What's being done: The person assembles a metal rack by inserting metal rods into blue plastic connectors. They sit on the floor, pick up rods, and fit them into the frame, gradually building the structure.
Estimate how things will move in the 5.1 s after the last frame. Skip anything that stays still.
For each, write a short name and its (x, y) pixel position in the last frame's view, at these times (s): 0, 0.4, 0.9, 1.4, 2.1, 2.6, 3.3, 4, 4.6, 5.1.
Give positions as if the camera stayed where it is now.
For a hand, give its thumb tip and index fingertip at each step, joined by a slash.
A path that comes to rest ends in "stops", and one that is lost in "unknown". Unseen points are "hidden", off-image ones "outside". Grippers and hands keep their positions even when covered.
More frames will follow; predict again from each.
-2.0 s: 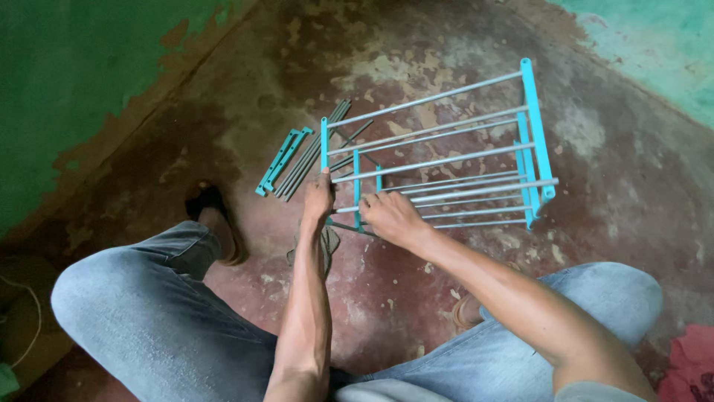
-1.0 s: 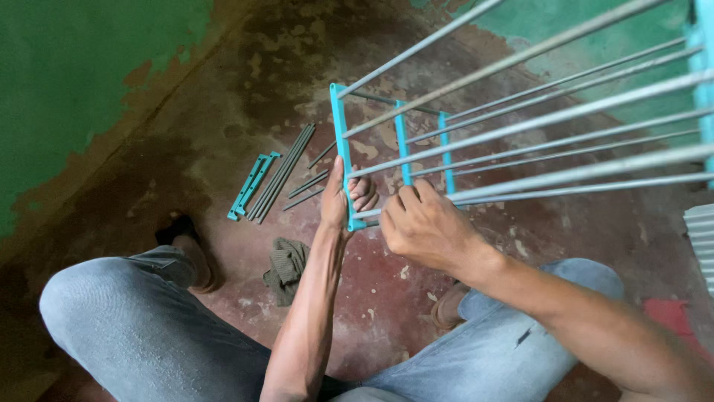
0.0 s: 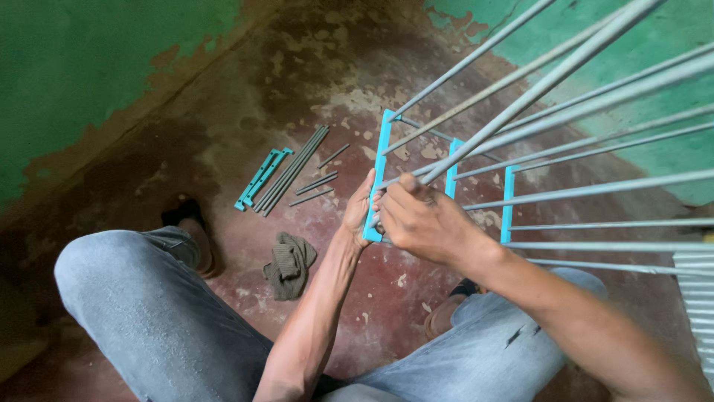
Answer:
metal rack with blue plastic connectors: (541, 145) (540, 140) (527, 141) (519, 133) (499, 127) (486, 136) (495, 127) (482, 125) (461, 107) (406, 135)
long gray metal rod: (519, 106) (533, 203) (527, 216) (518, 225) (503, 232) (493, 213) (505, 215) (499, 202) (481, 166) (410, 163)
left hand: (369, 172)/(371, 197) (368, 168)/(371, 195) (378, 164)/(381, 192) (351, 144)/(360, 174) (335, 138)/(347, 169) (327, 141)/(338, 173) (326, 147)/(346, 176) (323, 145)/(342, 176) (310, 151)/(327, 174) (290, 175)/(305, 199)
right hand: (398, 216)/(398, 211) (400, 228)/(411, 224) (406, 230)/(416, 225) (398, 218)/(407, 212) (392, 219)/(391, 214) (380, 211)/(381, 200) (385, 218)/(387, 209) (388, 209)/(379, 205) (375, 200)/(370, 193) (520, 112)/(542, 103)

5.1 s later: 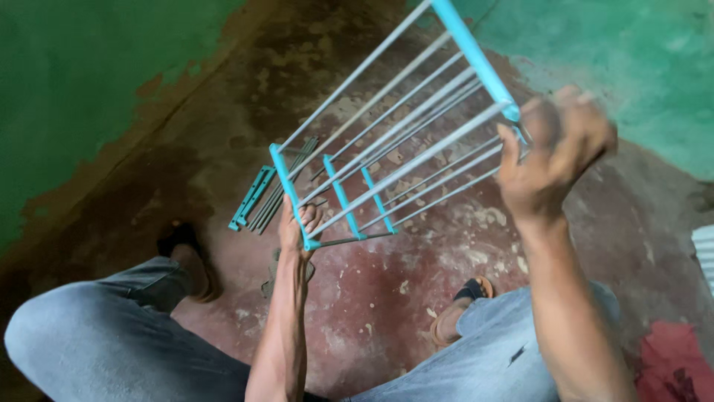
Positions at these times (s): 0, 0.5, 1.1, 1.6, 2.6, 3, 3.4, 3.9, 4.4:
metal rack with blue plastic connectors: (396, 145) (408, 155) (392, 227) (367, 219) (467, 174) (476, 145) (503, 154) (531, 159) (550, 159)
long gray metal rod: (402, 173) (395, 188) (398, 255) (419, 212) (458, 132) (463, 111) (461, 124) (523, 149) (554, 190)
left hand: (282, 194)/(298, 216) (309, 210)/(323, 225) (371, 181)/(367, 141) (368, 189)/(353, 187) (308, 163)/(329, 189) (315, 183)/(344, 202) (350, 184)/(353, 202) (380, 193)/(377, 212) (393, 192)/(393, 212)
right hand: (501, 122)/(522, 112) (462, 137)/(469, 126) (407, 159)/(398, 162) (388, 170)/(381, 152) (395, 208)/(394, 197) (396, 206)/(403, 192) (417, 230)/(432, 224) (429, 247)/(448, 231) (439, 233)/(463, 217)

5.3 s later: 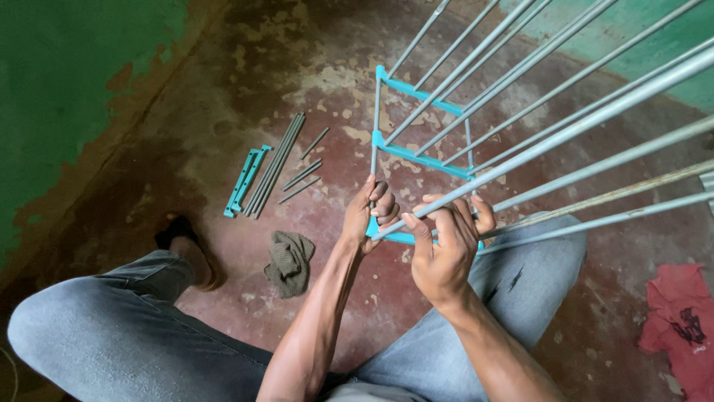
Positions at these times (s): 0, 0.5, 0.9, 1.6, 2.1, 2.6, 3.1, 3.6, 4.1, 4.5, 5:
metal rack with blue plastic connectors: (524, 128) (520, 129) (518, 129) (514, 133) (500, 121) (496, 120) (495, 122) (492, 122) (487, 129) (475, 127) (471, 120)
long gray metal rod: (535, 151) (530, 152) (528, 160) (504, 120) (497, 133) (489, 145) (492, 152) (491, 160) (475, 130) (481, 136) (478, 149)
left hand: (369, 174)/(372, 199) (369, 174)/(373, 198) (371, 175)/(373, 201) (365, 192)/(380, 200) (367, 182)/(368, 202) (368, 182)/(367, 200) (369, 182)/(367, 201) (364, 179)/(364, 199) (354, 179)/(355, 197) (326, 176)/(351, 198) (314, 179)/(348, 202)
right hand: (407, 214)/(417, 213) (409, 210)/(418, 212) (409, 207)/(419, 207) (369, 240)/(366, 220) (368, 233)/(371, 221) (379, 232)/(380, 220) (384, 232)/(370, 207) (387, 234)/(370, 207) (398, 223)/(387, 210) (386, 223)/(388, 211) (379, 228)/(388, 219)

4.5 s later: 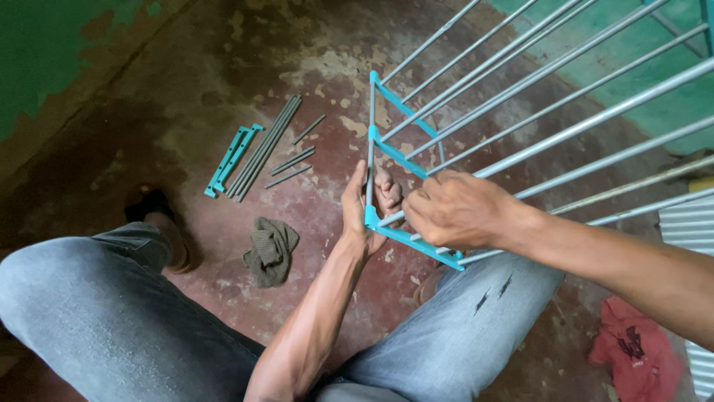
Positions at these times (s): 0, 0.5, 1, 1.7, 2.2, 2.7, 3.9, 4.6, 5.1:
metal rack with blue plastic connectors: (524, 134) (521, 126) (518, 124) (535, 126) (437, 173) (384, 151) (388, 145) (390, 137) (386, 141)
long gray metal rod: (541, 145) (538, 157) (534, 157) (551, 96) (474, 135) (453, 170) hidden hidden hidden
left hand: (359, 160)/(382, 186) (345, 162)/(379, 190) (367, 166)/(367, 193) (328, 155)/(372, 165) (344, 144)/(348, 130) (304, 129)/(295, 105) (305, 157)/(305, 145) (343, 157)/(343, 171) (342, 163)/(348, 172)
right hand: (425, 217)/(429, 206) (419, 222)/(430, 214) (414, 225)/(422, 217) (412, 151)/(417, 150) (391, 119)/(388, 118) (456, 98)/(448, 118) (370, 220)/(377, 221) (364, 206)/(366, 208) (348, 211)/(357, 216)

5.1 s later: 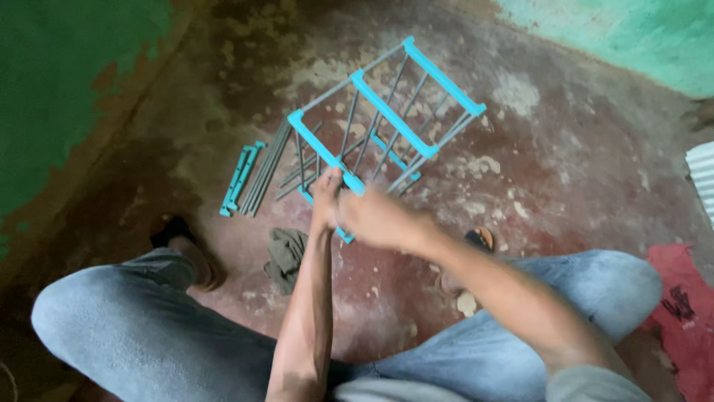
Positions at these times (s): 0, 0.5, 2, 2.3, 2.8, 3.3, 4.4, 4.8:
left hand: (338, 170)/(346, 177) (331, 170)/(345, 177) (336, 175)/(351, 178) (336, 177)/(347, 174) (336, 172)/(348, 180) (336, 175)/(348, 173) (316, 237)/(320, 241) (303, 217)/(308, 225)
right hand: (349, 215)/(359, 218) (312, 167)/(330, 126) (316, 165)/(337, 148) (322, 148)/(344, 138) (317, 158)/(339, 147) (318, 169)/(334, 160) (350, 204)/(360, 176) (375, 170)/(377, 168)

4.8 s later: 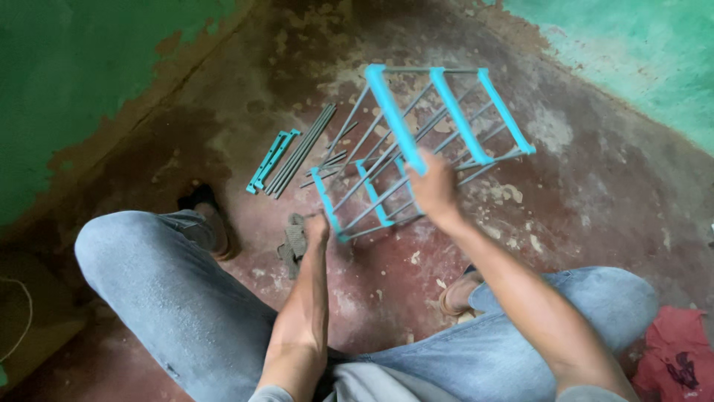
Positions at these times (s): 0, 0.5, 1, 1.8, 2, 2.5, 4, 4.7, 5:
metal rack with blue plastic connectors: (418, 151) (435, 130) (399, 114) (391, 153) (397, 143) (407, 150) (434, 150) (430, 156) (435, 156)
left hand: (322, 206)/(325, 215) (309, 140)/(338, 138) (331, 136)/(325, 144) (402, 186)/(385, 175) (409, 189)/(390, 179) (403, 193)/(392, 181) (347, 161)/(356, 159) (350, 166)/(362, 167) (347, 167)/(354, 167)
right hand: (408, 166)/(410, 164) (561, 132)/(556, 129) (490, 170)/(487, 173) (411, 229)/(437, 225) (418, 208)/(461, 176) (418, 200)/(455, 177) (367, 179)/(369, 171) (331, 97)/(348, 69) (330, 126)/(345, 102)

